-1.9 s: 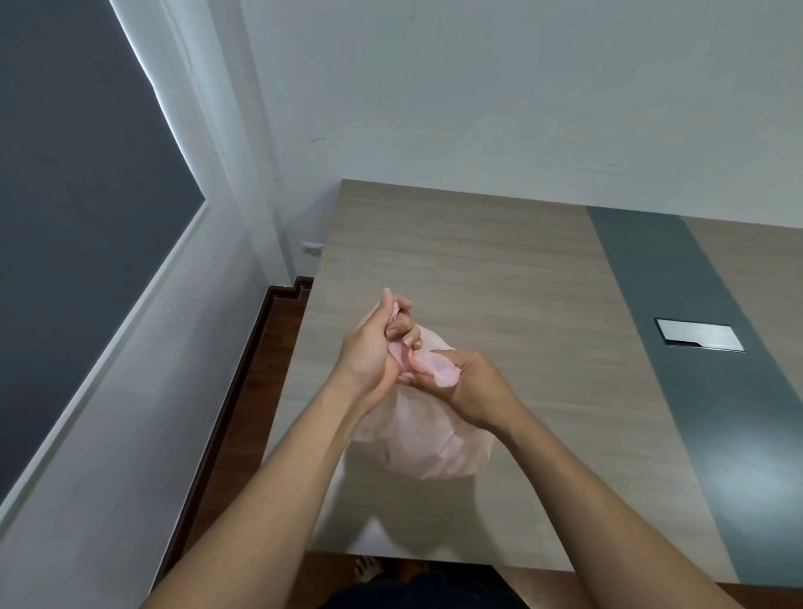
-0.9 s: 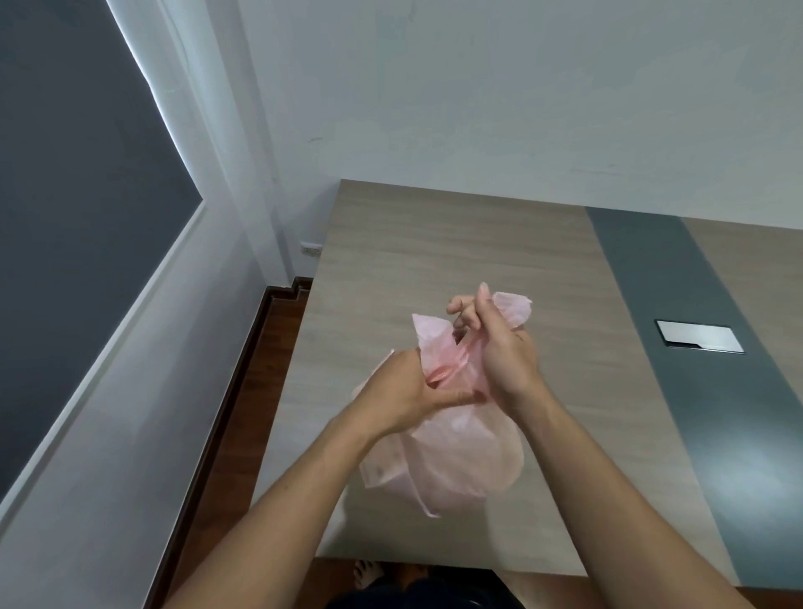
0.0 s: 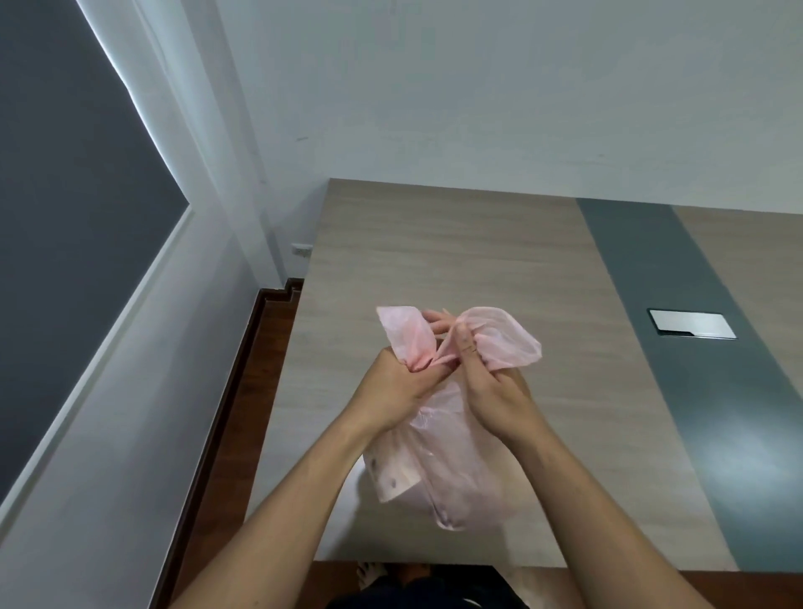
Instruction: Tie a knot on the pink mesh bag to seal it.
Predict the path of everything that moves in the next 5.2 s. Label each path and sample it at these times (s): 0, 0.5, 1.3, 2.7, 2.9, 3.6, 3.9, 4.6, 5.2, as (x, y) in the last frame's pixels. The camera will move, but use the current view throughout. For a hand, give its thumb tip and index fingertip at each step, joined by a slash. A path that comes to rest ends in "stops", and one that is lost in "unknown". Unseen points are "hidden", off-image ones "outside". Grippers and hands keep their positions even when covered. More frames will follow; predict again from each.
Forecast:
pink mesh bag: (439, 433) (435, 451) (416, 471) (411, 474) (404, 484) (409, 437) (409, 412) (424, 458) (425, 464)
left hand: (458, 359)/(460, 342) (405, 334)/(416, 359) (417, 353)/(430, 344) (406, 332)/(400, 353) (413, 347)/(406, 370) (380, 364)/(387, 383) (342, 369)/(355, 383) (417, 380)/(414, 376) (431, 383)/(440, 399)
right hand: (459, 327)/(427, 331) (462, 338)/(464, 360) (414, 370)/(406, 382) (418, 409)/(422, 408) (417, 410)/(431, 396) (459, 367)/(443, 381) (471, 389)/(455, 398) (459, 349)/(445, 373) (462, 356)/(440, 357)

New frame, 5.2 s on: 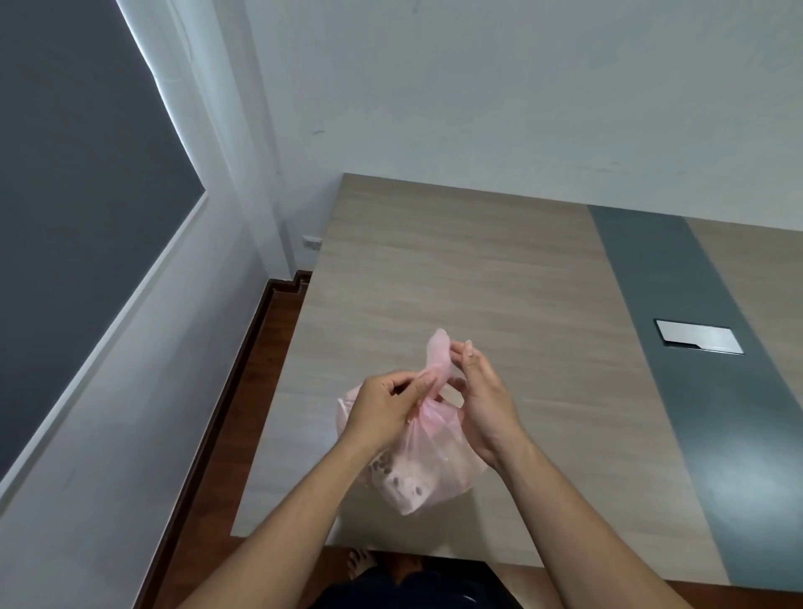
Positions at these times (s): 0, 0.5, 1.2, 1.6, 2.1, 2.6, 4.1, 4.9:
pink mesh bag: (420, 452) (416, 445) (407, 412) (407, 447) (412, 466) (402, 480) (405, 464) (409, 469)
left hand: (431, 373)/(439, 389) (409, 355)/(422, 375) (369, 352)/(391, 364) (410, 365)/(398, 354) (416, 376)/(415, 394) (414, 394)/(421, 415) (417, 385)/(416, 388) (410, 394)/(413, 406)
right hand: (463, 348)/(441, 349) (428, 373)/(423, 380) (429, 374)/(416, 375) (429, 373)/(416, 398) (419, 388)/(411, 387) (415, 389)/(410, 376) (423, 422)/(423, 416) (430, 389)/(428, 407)

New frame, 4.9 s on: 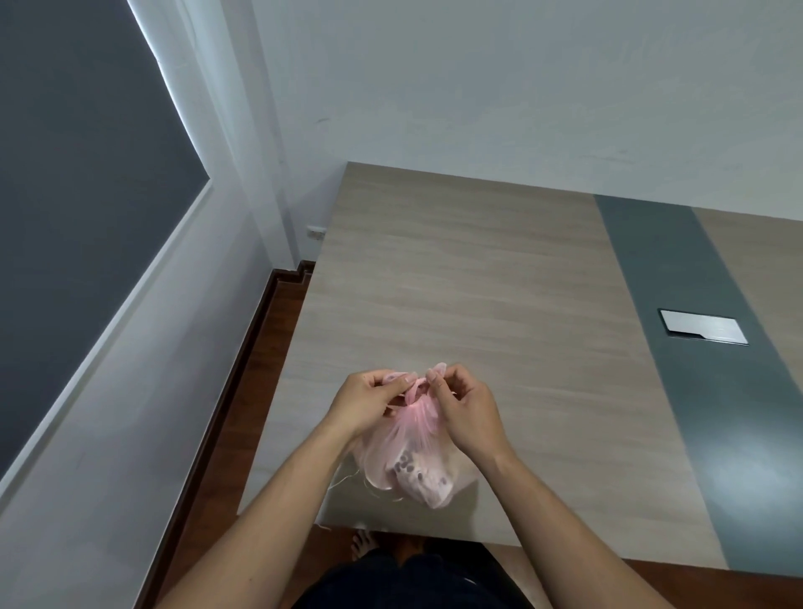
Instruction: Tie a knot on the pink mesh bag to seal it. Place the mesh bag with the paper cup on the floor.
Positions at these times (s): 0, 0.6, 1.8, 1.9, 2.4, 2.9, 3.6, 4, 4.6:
pink mesh bag: (412, 450) (414, 446) (403, 541) (383, 570) outside outside outside outside outside
left hand: (413, 377)/(416, 388) (387, 414)/(393, 413) (402, 544)/(395, 541) (386, 584)/(376, 579) outside outside outside outside outside
right hand: (433, 372)/(431, 390) (452, 412)/(454, 430) (420, 523)/(418, 516) (403, 557)/(398, 549) outside outside outside outside outside

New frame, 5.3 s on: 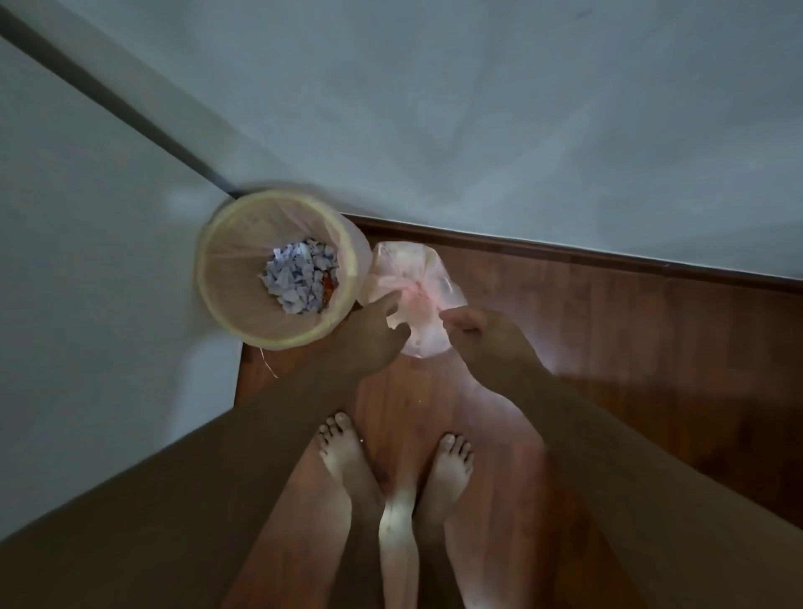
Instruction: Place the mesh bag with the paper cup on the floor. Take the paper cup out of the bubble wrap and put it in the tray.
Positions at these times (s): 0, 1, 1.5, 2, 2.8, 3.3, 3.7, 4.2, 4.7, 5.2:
left hand: (403, 326)/(400, 296) (290, 538)/(323, 499) unknown
right hand: (454, 327)/(440, 317) (468, 509)/(444, 480) unknown

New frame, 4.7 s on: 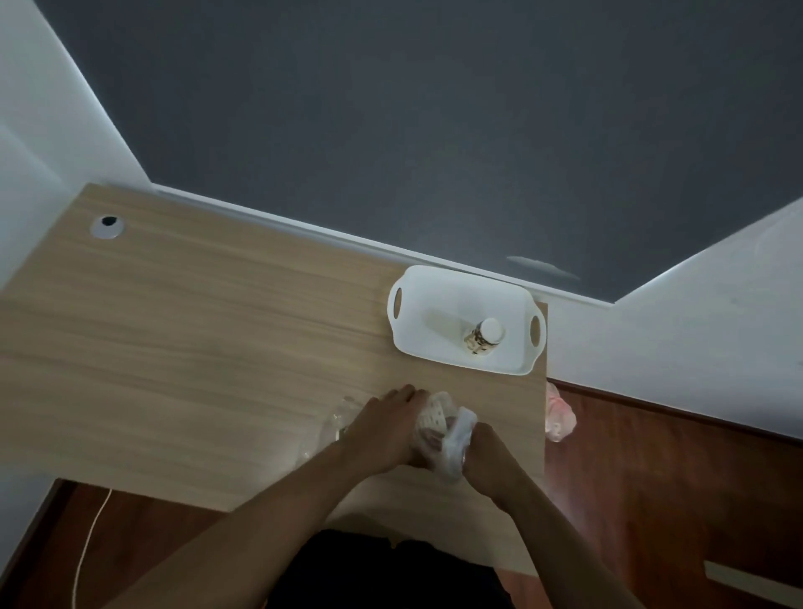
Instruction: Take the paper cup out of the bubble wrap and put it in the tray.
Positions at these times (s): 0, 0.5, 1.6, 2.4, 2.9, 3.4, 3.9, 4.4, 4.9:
clear plastic wrap: (433, 433) (435, 423) (434, 377) (481, 365) (443, 351) (442, 354) (461, 379) (451, 390) (411, 394)
patterned paper cup stack: (429, 418) (434, 412) (479, 393) (556, 369) (533, 317) (493, 323) stops
patterned paper cup stack: (406, 447) (383, 461) (415, 438) (480, 408) (446, 374) (433, 372) (436, 376) (432, 382) (441, 359)
left hand: (429, 462)/(425, 401) (441, 455)/(427, 392) (462, 403)/(432, 352) (527, 388)/(475, 350) (476, 358)/(448, 330) (469, 371)/(439, 341) (454, 415)/(451, 357) (440, 411)/(441, 363) (401, 385)/(392, 380)
right hand: (442, 444)/(436, 439) (446, 426)/(451, 430) (508, 387)/(502, 371) (527, 373)/(526, 364) (508, 323)/(531, 310) (530, 319)/(536, 313) (461, 376)/(453, 401) (462, 409)/(436, 382) (477, 362)/(471, 375)

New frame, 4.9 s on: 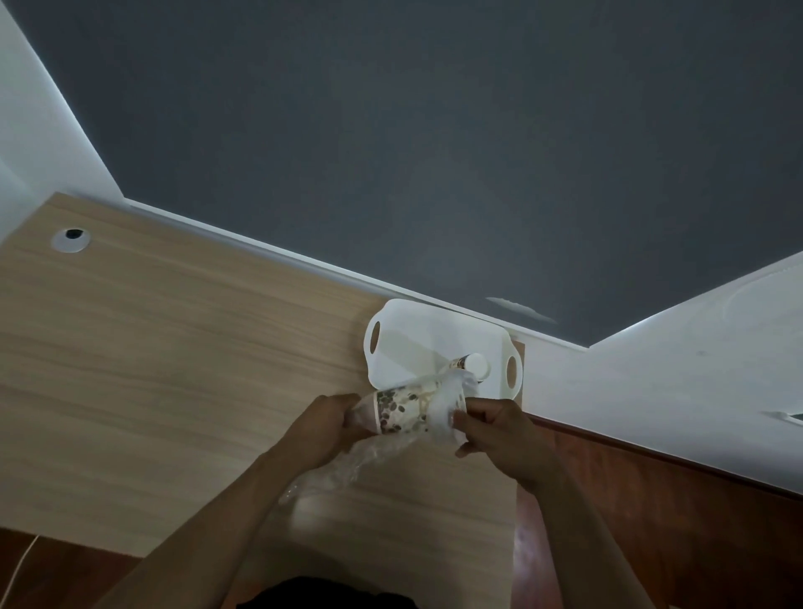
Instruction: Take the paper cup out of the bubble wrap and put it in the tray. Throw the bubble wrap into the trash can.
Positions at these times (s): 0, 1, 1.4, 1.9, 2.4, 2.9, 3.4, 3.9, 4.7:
clear plastic wrap: (383, 437) (401, 367) (424, 391) (403, 383) (394, 388) (392, 382) (439, 397) (569, 439) (624, 463)
patterned paper cup stack: (414, 408) (419, 400) (450, 420) (499, 370) (477, 363) (475, 352) stops
left hand: (372, 431)/(363, 425) (388, 416)/(400, 411) (426, 400)/(415, 408) (401, 387)/(389, 390) (387, 392)/(381, 392) (384, 378)/(388, 385) (414, 378)/(454, 408) (549, 430)/(536, 432) (585, 456)/(587, 456)
right hand: (451, 414)/(444, 428) (454, 401)/(451, 378) (426, 444)/(440, 396) (477, 374)/(506, 356) (474, 365)/(497, 354) (474, 375)/(486, 365) (460, 437)/(443, 431) (566, 474)/(557, 458) (662, 465)/(647, 461)

